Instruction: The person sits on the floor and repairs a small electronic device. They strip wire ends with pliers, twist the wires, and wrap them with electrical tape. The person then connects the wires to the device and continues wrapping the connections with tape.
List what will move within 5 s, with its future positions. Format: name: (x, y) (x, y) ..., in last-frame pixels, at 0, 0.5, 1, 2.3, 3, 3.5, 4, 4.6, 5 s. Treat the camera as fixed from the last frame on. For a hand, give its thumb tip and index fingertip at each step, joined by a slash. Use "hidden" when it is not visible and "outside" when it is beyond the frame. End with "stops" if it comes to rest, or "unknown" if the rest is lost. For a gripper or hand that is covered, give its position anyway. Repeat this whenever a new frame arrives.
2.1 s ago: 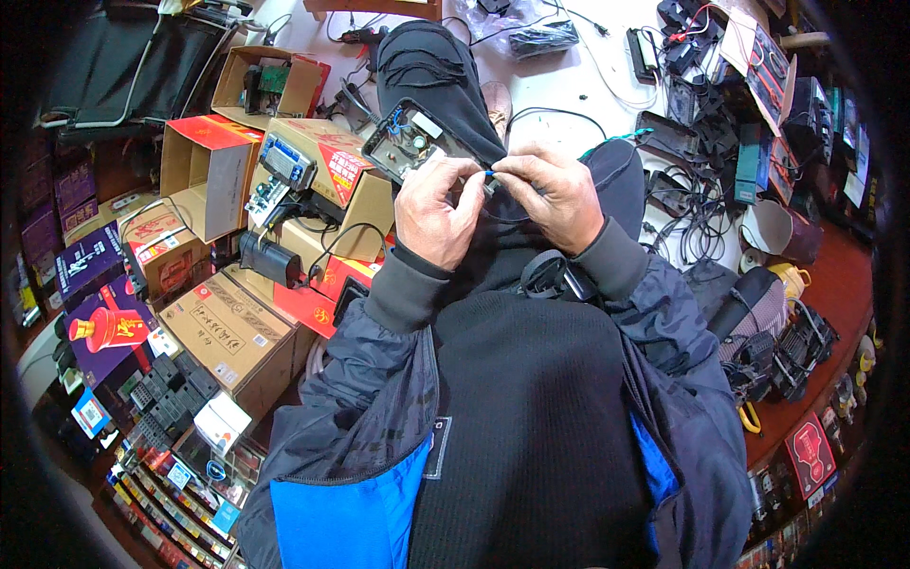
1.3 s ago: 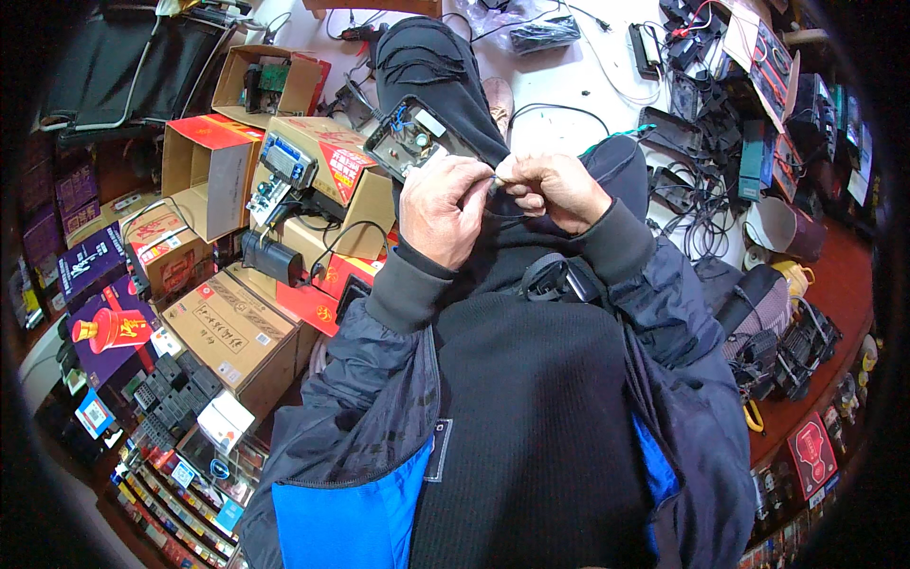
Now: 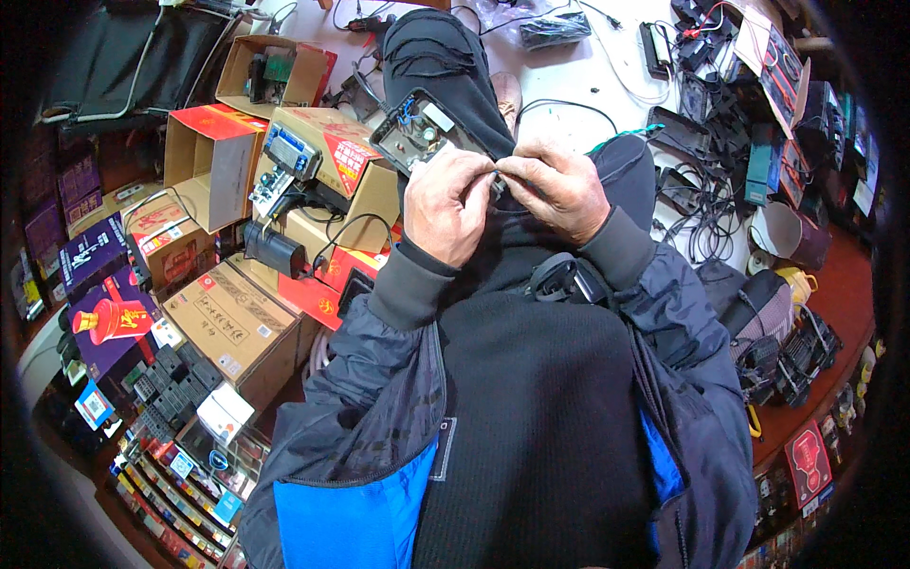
right hand: (509, 183)/(506, 164) (503, 169)/(498, 184) (521, 175)/(514, 155) (505, 179)/(508, 169) (509, 179)/(508, 167) (518, 157)/(505, 176) (504, 175)/(507, 168) (514, 175)/(508, 157) (507, 162)/(505, 178)

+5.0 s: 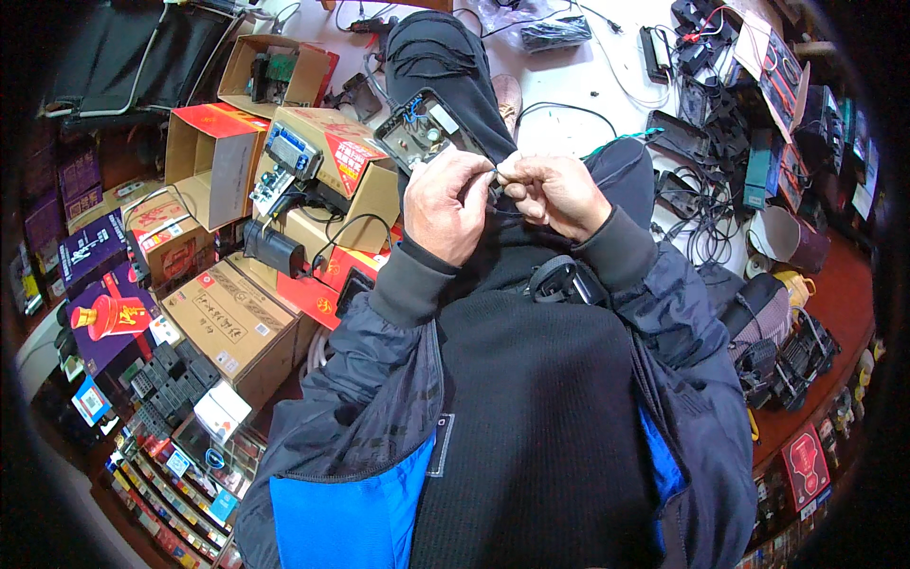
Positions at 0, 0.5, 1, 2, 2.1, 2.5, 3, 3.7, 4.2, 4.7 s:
open black charger with circuit board: (424, 131) (424, 131) (424, 131) (430, 140) (429, 140) (428, 141) (443, 155) (425, 157) (416, 161) (382, 142)
thin blue spliced wires: (495, 172) (492, 170) (495, 172) (469, 195) (468, 195) (469, 194) (487, 199) (461, 205) (444, 212) hidden
roll of black electrical tape: hidden hidden hidden hidden hidden hidden outside outside outside (390, 120)
left hand: (483, 176)/(485, 169) (486, 176)/(483, 171) (484, 179)/(480, 172) (464, 208)/(458, 203) (462, 206)/(458, 202) (463, 208)/(460, 204) (474, 209)/(468, 201) (458, 216)/(447, 209) (444, 217)/(430, 201) (418, 112)/(439, 99)
right hand: (506, 164)/(504, 179) (504, 178)/(507, 169) (515, 163)/(503, 174) (482, 196)/(478, 185) (480, 197)/(476, 185) (483, 194)/(480, 184) (524, 128)/(506, 96) outside (436, 3)/outside (479, 133)/(445, 115)

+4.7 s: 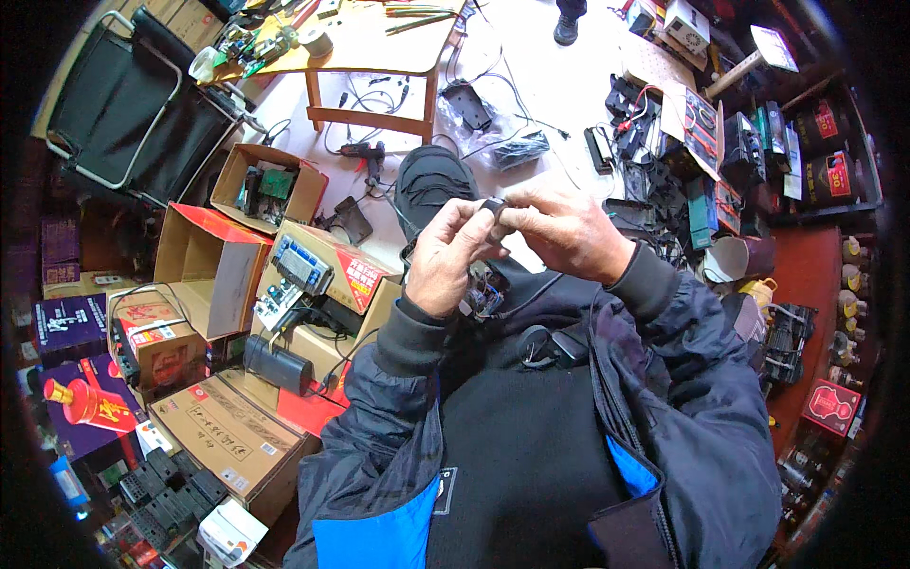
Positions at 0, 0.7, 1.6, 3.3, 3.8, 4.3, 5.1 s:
roll of black electrical tape: (491, 213) (523, 225) (529, 224) (540, 198) (532, 199) (519, 180) (388, 49)
left hand: (482, 214)/(490, 206) (527, 247)/(518, 236) (529, 248)/(522, 241) (535, 231)/(518, 203) (541, 213)/(529, 202) (536, 210)/(524, 198) (408, 68)/(381, 47)
right hand: (523, 229)/(504, 216) (536, 225)/(536, 215) (541, 239)/(530, 236) (550, 223)/(552, 215) (548, 212)/(551, 208) (544, 213)/(547, 205) (571, 181)/(555, 129)

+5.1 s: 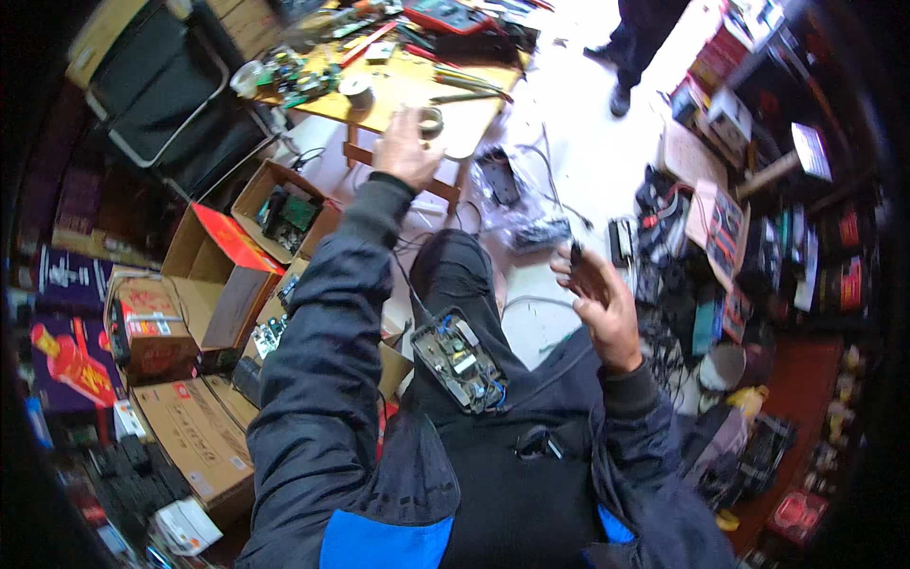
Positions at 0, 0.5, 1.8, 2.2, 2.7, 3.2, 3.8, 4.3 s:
open black charger with circuit board: (461, 361) (461, 361) (461, 361) (487, 374) (483, 375) (470, 368) stops
thin blue spliced wires: (492, 394) (492, 394) (492, 394) (485, 386) (469, 380) stops
roll of black electrical tape: (428, 122) (445, 138) hidden hidden hidden hidden hidden hidden
strip of black electrical tape: (576, 255) (553, 280) (498, 411) (499, 411) (487, 405) (481, 361) (476, 370) (475, 372)
left hand: (445, 143)/(423, 114) (537, 314)/(535, 279) (492, 418)/(486, 409) (484, 397)/(477, 396) (461, 382)/(463, 378) (461, 380)/(464, 375) (466, 379)/(467, 369) (466, 376)/(471, 379)
right hand: (578, 304)/(576, 244) (591, 374)/(557, 267) (526, 426)/(526, 421) (524, 440)/(527, 434) (515, 410)/(512, 408) (493, 363)/(484, 361) (487, 377)/(477, 370) (489, 376)/(477, 373)

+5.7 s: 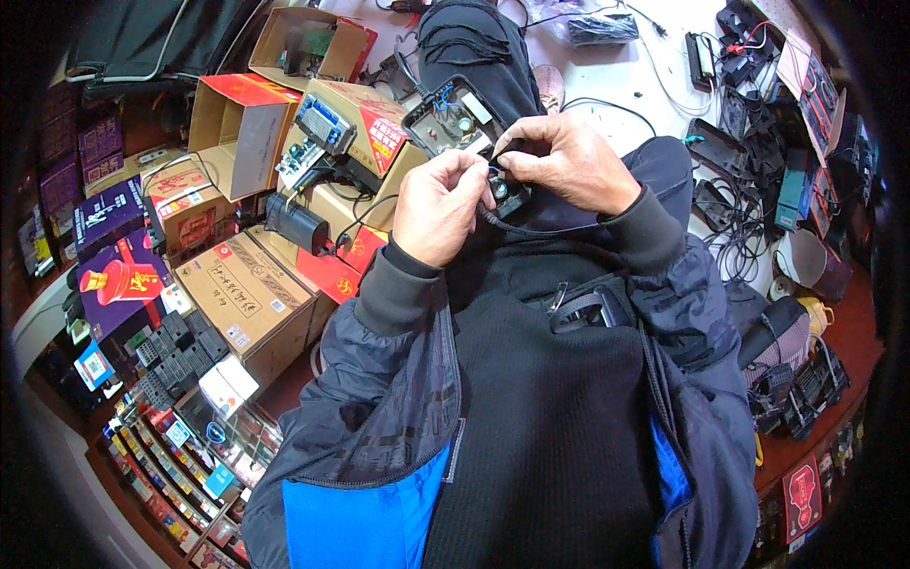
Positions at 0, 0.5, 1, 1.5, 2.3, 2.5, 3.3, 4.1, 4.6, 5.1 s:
thin blue spliced wires: (492, 164) (489, 177) (488, 171) (491, 176) (489, 182) (494, 172) (489, 173) (481, 175) (488, 178) (496, 178)
strip of black electrical tape: (495, 161) (493, 177) (498, 172) (497, 172) (502, 175) (501, 167) (494, 167) (486, 180) (491, 179) (494, 180)
left hand: (483, 166)/(492, 173) (479, 160)/(492, 174) (474, 168)/(486, 172) (490, 187)/(487, 166) (496, 186)/(494, 177) (491, 184)/(492, 175) (484, 177)/(488, 179) (475, 174)/(474, 172) (481, 181)/(481, 178) (494, 191)/(491, 183)
right hand: (508, 161)/(499, 158) (507, 186)/(508, 178) (530, 179)/(509, 165) (498, 179)/(489, 153) (510, 181)/(522, 162) (512, 176)/(522, 159) (504, 158)/(499, 157) (512, 189)/(500, 175) (509, 184)/(504, 169) (491, 180)/(482, 154)

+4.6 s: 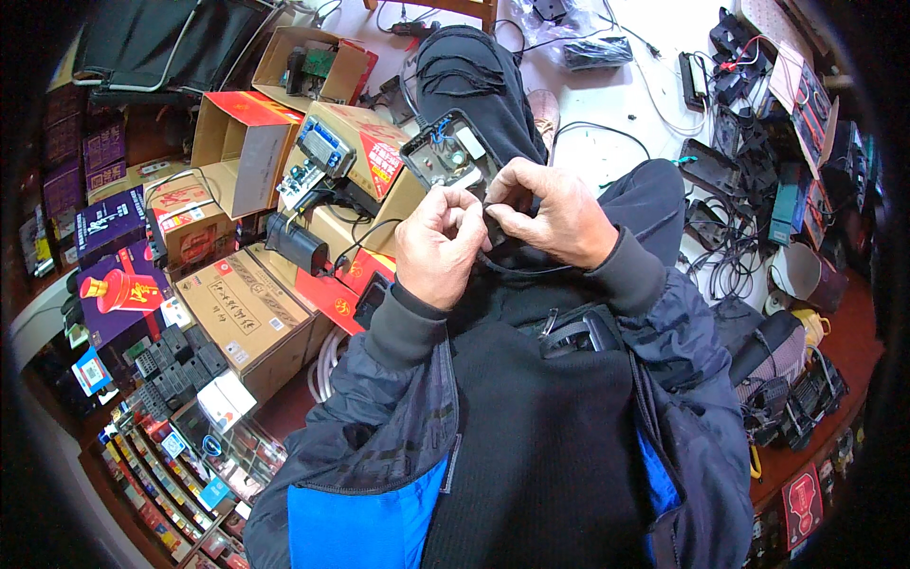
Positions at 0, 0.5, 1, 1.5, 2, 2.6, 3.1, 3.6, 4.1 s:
left hand: (475, 209)/(475, 206) (487, 219)/(485, 211) (496, 222)/(490, 214) (482, 213)/(479, 209) (479, 210)/(477, 203) (475, 207)/(475, 202) (476, 210)/(474, 212) (473, 204)/(471, 208) (469, 203)/(472, 203)
right hand: (502, 212)/(498, 197) (485, 209)/(476, 183) (492, 213)/(485, 192) (505, 214)/(506, 195) (499, 197)/(496, 189) (500, 195)/(493, 192) (492, 188)/(488, 188) (498, 215)/(494, 210) (499, 217)/(497, 206)

